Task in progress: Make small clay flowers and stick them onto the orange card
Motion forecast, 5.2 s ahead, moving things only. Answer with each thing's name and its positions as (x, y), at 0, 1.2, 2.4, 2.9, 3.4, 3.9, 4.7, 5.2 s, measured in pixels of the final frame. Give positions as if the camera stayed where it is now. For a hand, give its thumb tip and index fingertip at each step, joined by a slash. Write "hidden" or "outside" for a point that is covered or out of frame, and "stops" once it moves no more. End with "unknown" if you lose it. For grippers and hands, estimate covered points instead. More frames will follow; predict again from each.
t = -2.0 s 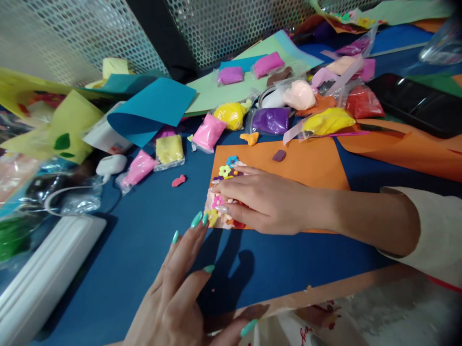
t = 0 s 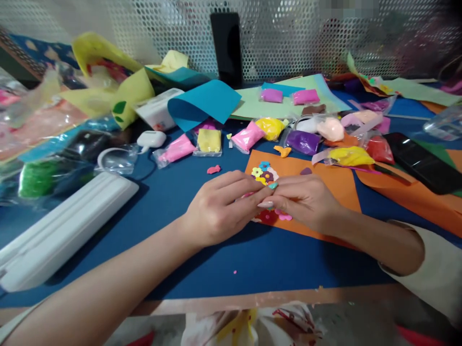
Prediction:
small pale pink clay strip: hidden hidden (299, 193) (295, 194) (291, 194) (279, 187) hidden hidden
left hand: (267, 201)/(270, 192) (275, 230)/(260, 226) (255, 193)/(258, 195) (254, 193)/(256, 197) (253, 197)/(254, 200) (260, 205)/(256, 204) (254, 216)/(261, 216) (230, 250)/(251, 234)
right hand: (264, 200)/(275, 215) (258, 226)/(287, 233) (285, 159)/(291, 175) (282, 170)/(285, 185) (278, 174)/(282, 183) (278, 178)/(283, 190) (274, 185)/(276, 195) (275, 184)/(279, 195)

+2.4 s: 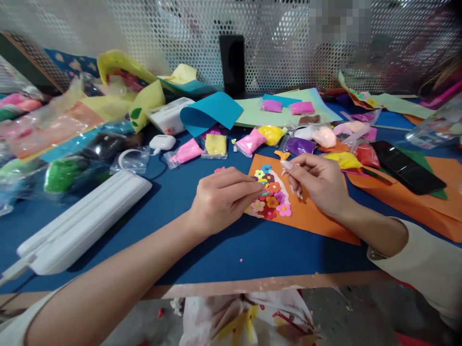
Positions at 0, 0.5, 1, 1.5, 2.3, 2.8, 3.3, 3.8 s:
small pale pink clay strip: (297, 189) (294, 191) (291, 191) (280, 185) hidden hidden hidden hidden
left hand: (260, 189)/(263, 190) (260, 189)/(260, 194) (259, 192)/(260, 195) (265, 200)/(261, 199) (258, 211)/(264, 211) (238, 239)/(257, 224) (239, 244)/(263, 217) (240, 243)/(265, 225)
right hand: (285, 160)/(290, 174) (283, 170)/(286, 183) (280, 173)/(282, 182) (279, 177)/(283, 188) (276, 183)/(277, 192) (277, 183)/(280, 192) (279, 178)/(280, 188) (278, 166)/(279, 178)

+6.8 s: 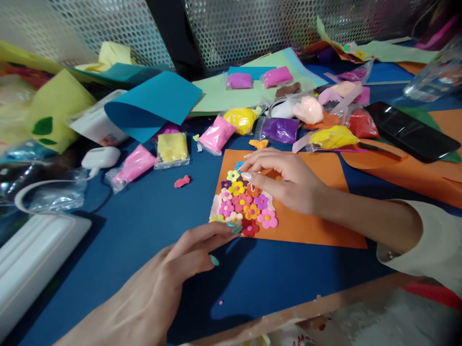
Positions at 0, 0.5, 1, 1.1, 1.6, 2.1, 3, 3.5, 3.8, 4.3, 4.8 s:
right hand: (246, 172)/(256, 188) (245, 174)/(255, 190) (246, 175)/(254, 189) (246, 175)/(255, 191) (244, 175)/(252, 190) (243, 178)/(248, 188) (245, 180)/(252, 192) (245, 179)/(248, 191) (241, 179)/(247, 190) (249, 177)/(247, 183) (243, 198)/(246, 203)

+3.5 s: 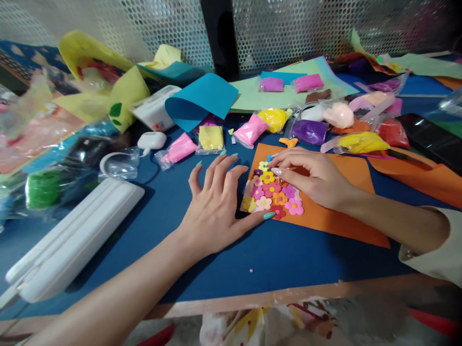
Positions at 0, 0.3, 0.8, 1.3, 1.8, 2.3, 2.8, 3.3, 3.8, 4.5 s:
left hand: (268, 211)/(247, 172) (263, 210)/(250, 170) (254, 300)/(283, 228) (267, 256)/(266, 223) (291, 223)/(274, 212) (271, 207)/(273, 206) (266, 198)/(267, 198) (267, 203)/(267, 202) (275, 210)/(276, 209) (273, 216)/(292, 211)
right hand: (278, 170)/(280, 181) (276, 169)/(278, 179) (286, 166)/(281, 172) (279, 183)/(280, 189) (278, 207)/(278, 210) (276, 205)/(276, 203) (284, 180)/(283, 184) (281, 187)/(280, 188) (280, 202)/(278, 205) (285, 201)/(281, 205)

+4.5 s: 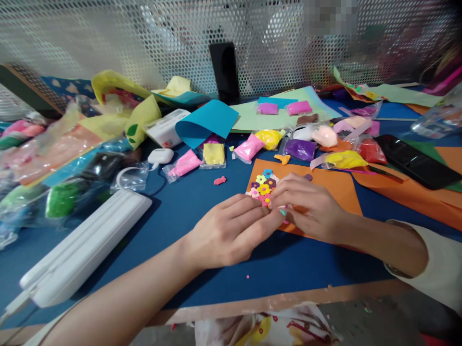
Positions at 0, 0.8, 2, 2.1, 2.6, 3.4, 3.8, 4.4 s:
left hand: (267, 224)/(282, 219) (259, 219)/(269, 215) (258, 220)/(269, 213) (257, 219)/(268, 214) (254, 216)/(265, 213) (266, 223)/(265, 224) (265, 220)/(268, 222) (231, 249)/(251, 243)
right hand: (276, 210)/(273, 214) (278, 197)/(278, 202) (275, 202)/(283, 202) (278, 201)/(283, 202) (280, 198)/(277, 201) (279, 199)/(277, 206) (278, 200)/(278, 207) (278, 196)/(276, 203)

